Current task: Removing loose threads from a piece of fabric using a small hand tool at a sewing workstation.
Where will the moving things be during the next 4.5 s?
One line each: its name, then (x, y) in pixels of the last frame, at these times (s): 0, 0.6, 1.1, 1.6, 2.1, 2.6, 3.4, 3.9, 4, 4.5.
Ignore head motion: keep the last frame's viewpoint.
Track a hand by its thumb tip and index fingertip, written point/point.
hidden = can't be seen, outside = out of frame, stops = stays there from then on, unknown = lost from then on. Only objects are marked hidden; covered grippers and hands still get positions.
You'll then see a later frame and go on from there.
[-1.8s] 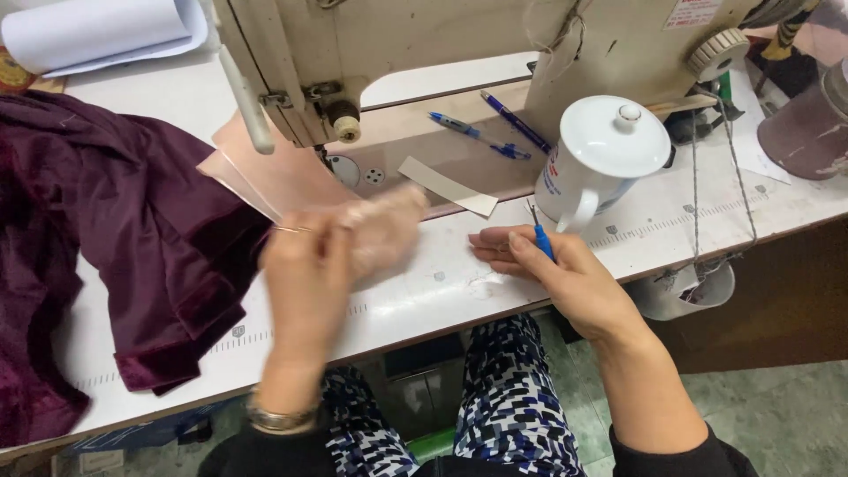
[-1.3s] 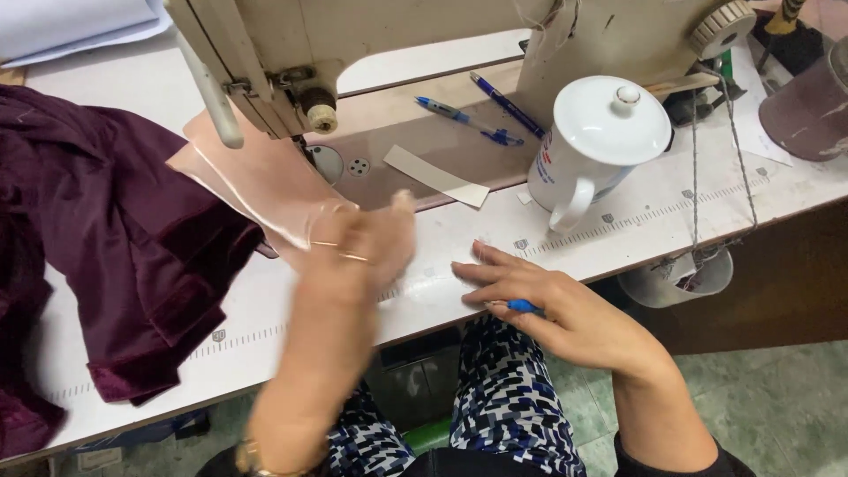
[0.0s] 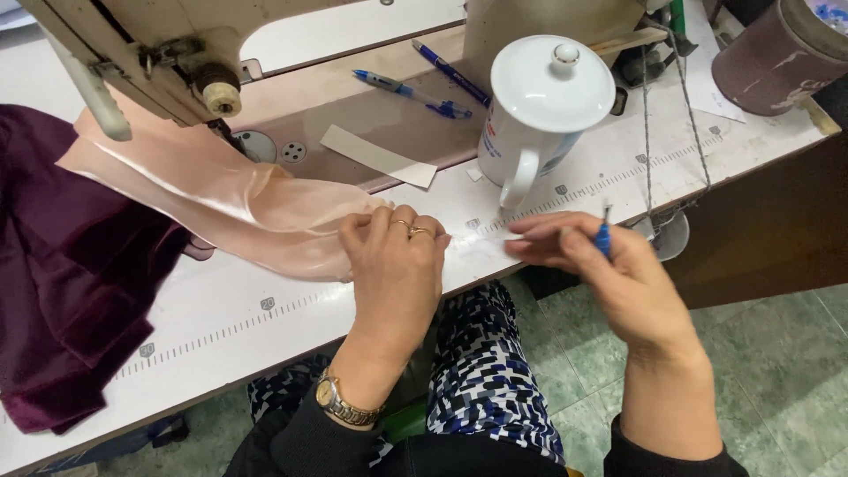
peach satin fabric piece: (232, 199) (244, 204) (247, 203) (270, 200) (259, 199) (256, 202) (256, 202) (256, 202) (256, 202) (249, 261)
blue seam ripper: (603, 237) (547, 271) (510, 287) (722, 265) (571, 277) (677, 255) (714, 223) (768, 200) (782, 197) (589, 272)
left hand: (446, 237)/(435, 232) (455, 275)/(471, 227) (457, 277)/(462, 230) (418, 252)/(432, 240) (418, 251)/(432, 236) (368, 243)/(371, 223) (369, 242)/(377, 229) (371, 243)/(379, 230) (372, 246)/(381, 231) (418, 331)/(429, 316)
right hand: (560, 239)/(525, 240) (504, 266)/(497, 245) (467, 277)/(467, 267) (672, 242)/(672, 252) (521, 275)/(523, 245) (629, 236)/(632, 230) (655, 225)/(683, 229) (735, 180)/(709, 199) (755, 172)/(724, 191) (555, 252)/(532, 276)

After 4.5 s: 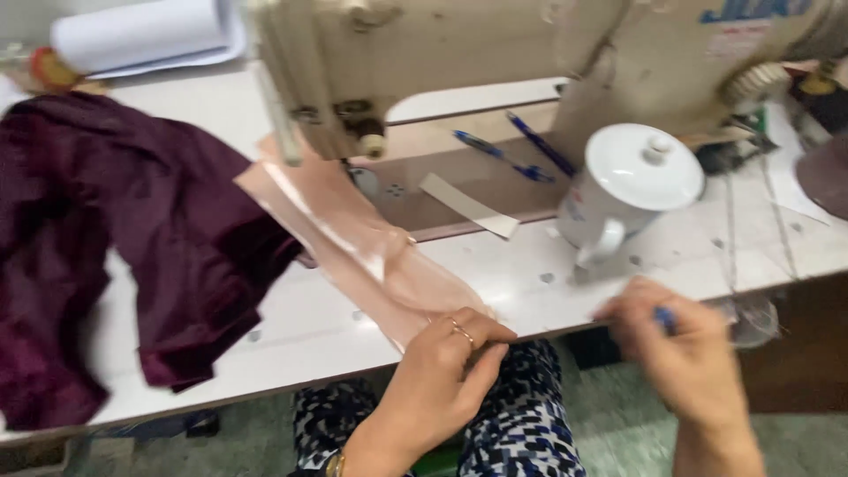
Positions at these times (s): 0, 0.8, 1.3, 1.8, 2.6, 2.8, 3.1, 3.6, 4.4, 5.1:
peach satin fabric piece: (371, 252) (320, 301) (324, 328) (305, 298) (292, 344) (383, 327) (337, 335) (356, 360) (388, 357) (402, 375)
blue seam ripper: (662, 318) (388, 292) (407, 313) (380, 380) (365, 378) (448, 257) (482, 247) (424, 348) (490, 306) (485, 333)
left hand: (498, 341)/(507, 331) (291, 289)/(284, 287) (295, 300)/(311, 284) (315, 365)/(329, 366) (343, 342)/(356, 299) (318, 391)/(343, 340) (191, 361)/(187, 377) (279, 359)/(287, 354) (286, 353)/(283, 314) (327, 339)/(340, 330)
right hand: (631, 295)/(602, 314) (349, 288)/(334, 276) (351, 334)/(332, 320) (351, 373)/(282, 355) (325, 391)/(305, 387) (399, 239)/(418, 269) (441, 220)/(467, 269) (368, 356)/(356, 285) (439, 295)/(432, 290) (430, 333)/(413, 324)

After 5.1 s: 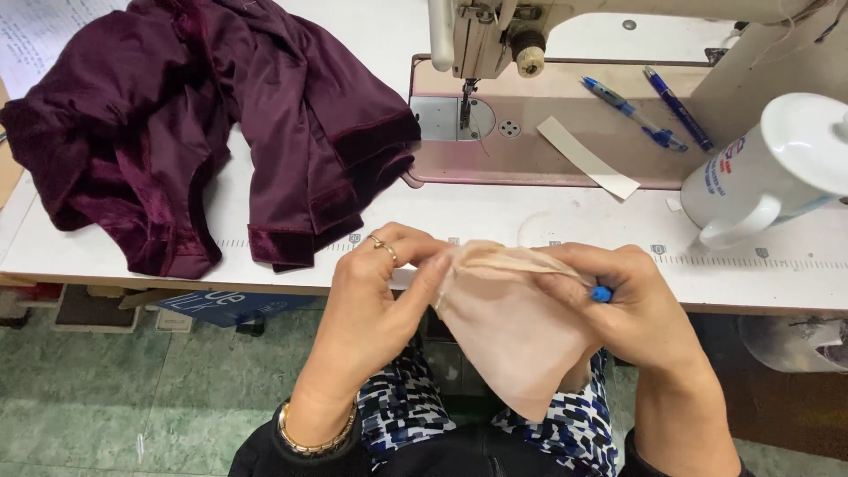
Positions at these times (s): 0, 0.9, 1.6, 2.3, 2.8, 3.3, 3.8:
peach satin fabric piece: (510, 311) (509, 299) (507, 301) (508, 297) (520, 291) (484, 300) (470, 302)
blue seam ripper: (600, 293) (627, 265) (602, 262) (607, 257) (608, 251) (583, 215) (525, 305)
left hand: (448, 257)/(454, 254) (446, 245)/(470, 223) (451, 253)/(446, 265) (460, 265)/(459, 261) (474, 277)/(462, 291) (463, 260)/(450, 281) (463, 260)/(484, 276)
right hand: (540, 280)/(518, 270) (556, 256)/(542, 251) (542, 251)/(544, 274) (545, 247)/(551, 271) (551, 236)/(551, 253) (570, 222)/(542, 209) (496, 293)/(479, 251)

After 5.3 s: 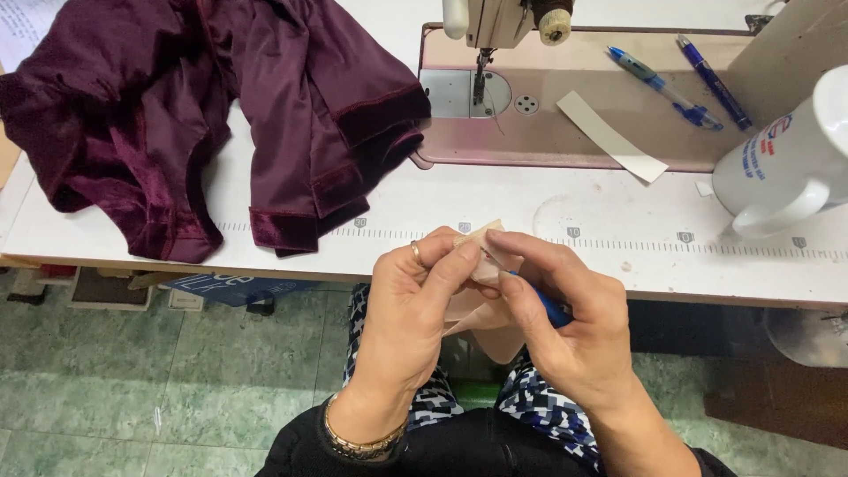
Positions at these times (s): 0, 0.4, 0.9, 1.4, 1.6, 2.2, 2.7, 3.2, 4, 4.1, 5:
peach satin fabric piece: (481, 289) (514, 292) (499, 287) (498, 286) (498, 287) (498, 288) (500, 289) (501, 290) (502, 295) (503, 295) (512, 293)
blue seam ripper: (541, 301) (558, 307) (579, 316) (575, 315) (574, 315) (575, 317) (575, 315) (574, 315) (576, 319) (576, 319) (582, 322)
left hand: (477, 245)/(499, 272) (507, 272)/(524, 273) (473, 252)/(499, 257) (476, 253)/(501, 260) (478, 254)/(501, 265) (478, 255)/(504, 254) (480, 254)/(497, 272) (480, 254)/(499, 270) (483, 258)/(501, 275) (484, 258)/(502, 273) (489, 271)/(493, 290)
right hand: (505, 281)/(499, 239) (548, 254)/(525, 241) (537, 274)/(518, 243) (530, 278)/(520, 243) (531, 278)/(522, 243) (534, 281)/(522, 244) (533, 280)/(524, 242) (534, 281)/(525, 245) (535, 283)/(527, 249) (535, 282)/(527, 249) (565, 274)/(545, 247)

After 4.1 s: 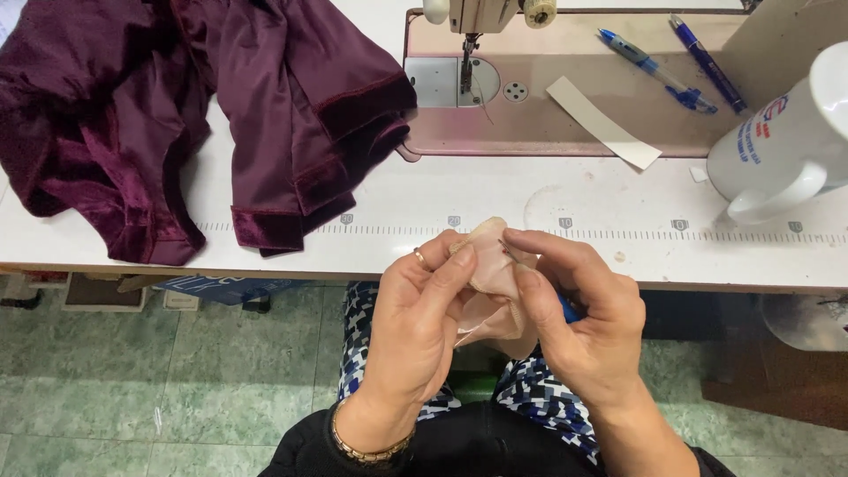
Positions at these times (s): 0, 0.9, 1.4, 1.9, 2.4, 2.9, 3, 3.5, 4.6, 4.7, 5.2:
peach satin fabric piece: (492, 288) (501, 285) (499, 288) (500, 288) (512, 278) (502, 291) (504, 291) (494, 287) (503, 292) stops
blue seam ripper: (567, 310) (573, 313) (576, 314) (576, 313) (603, 298) (631, 282) (623, 287) (580, 311) (609, 225) (611, 218) (575, 283)
left hand: (471, 250)/(490, 265) (477, 263)/(482, 282) (477, 267)/(486, 282) (483, 268)/(485, 290) (511, 280)/(521, 276) (486, 277)/(498, 294) (485, 275)/(499, 291) (485, 270)/(505, 273) (487, 277)/(504, 293) (486, 276)/(503, 298) (494, 280)/(511, 277)
right hand: (524, 273)/(516, 240) (556, 264)/(535, 237) (527, 279)/(513, 243) (527, 276)/(518, 247) (563, 255)/(526, 237) (633, 213)/(602, 214) (591, 232)/(564, 227) (523, 284)/(504, 248) (595, 239)/(581, 223) (609, 231)/(599, 222) (523, 265)/(531, 261)

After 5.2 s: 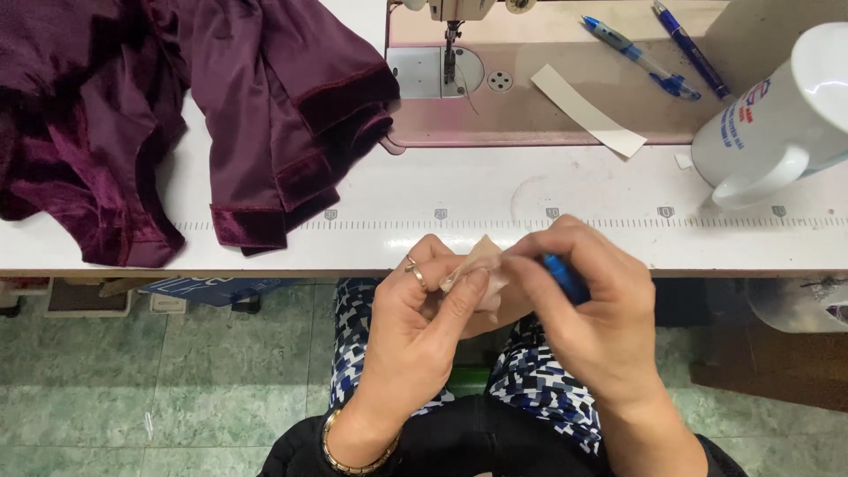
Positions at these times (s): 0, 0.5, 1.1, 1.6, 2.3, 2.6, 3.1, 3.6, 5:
peach satin fabric piece: (486, 286) (483, 328) (475, 299) (462, 298) (465, 288) (453, 288) (466, 295) (475, 313) (451, 293)
blue seam ripper: (562, 276) (544, 279) (565, 276) (537, 296) (549, 281) (509, 297) (528, 290) (524, 293) (562, 256)
left hand: (480, 275)/(498, 271) (475, 287)/(494, 287) (463, 280)/(461, 291) (455, 278)/(441, 304) (455, 269)/(432, 278) (455, 268)/(435, 275) (465, 275)/(451, 275) (446, 278)/(463, 279) (442, 255)/(454, 252)
right hand: (509, 259)/(517, 255) (506, 293)/(494, 257) (524, 273)/(525, 296) (479, 296)/(474, 271) (497, 271)/(492, 263) (477, 276)/(463, 257) (493, 278)/(477, 269) (498, 305)/(500, 314) (504, 273)/(501, 273)

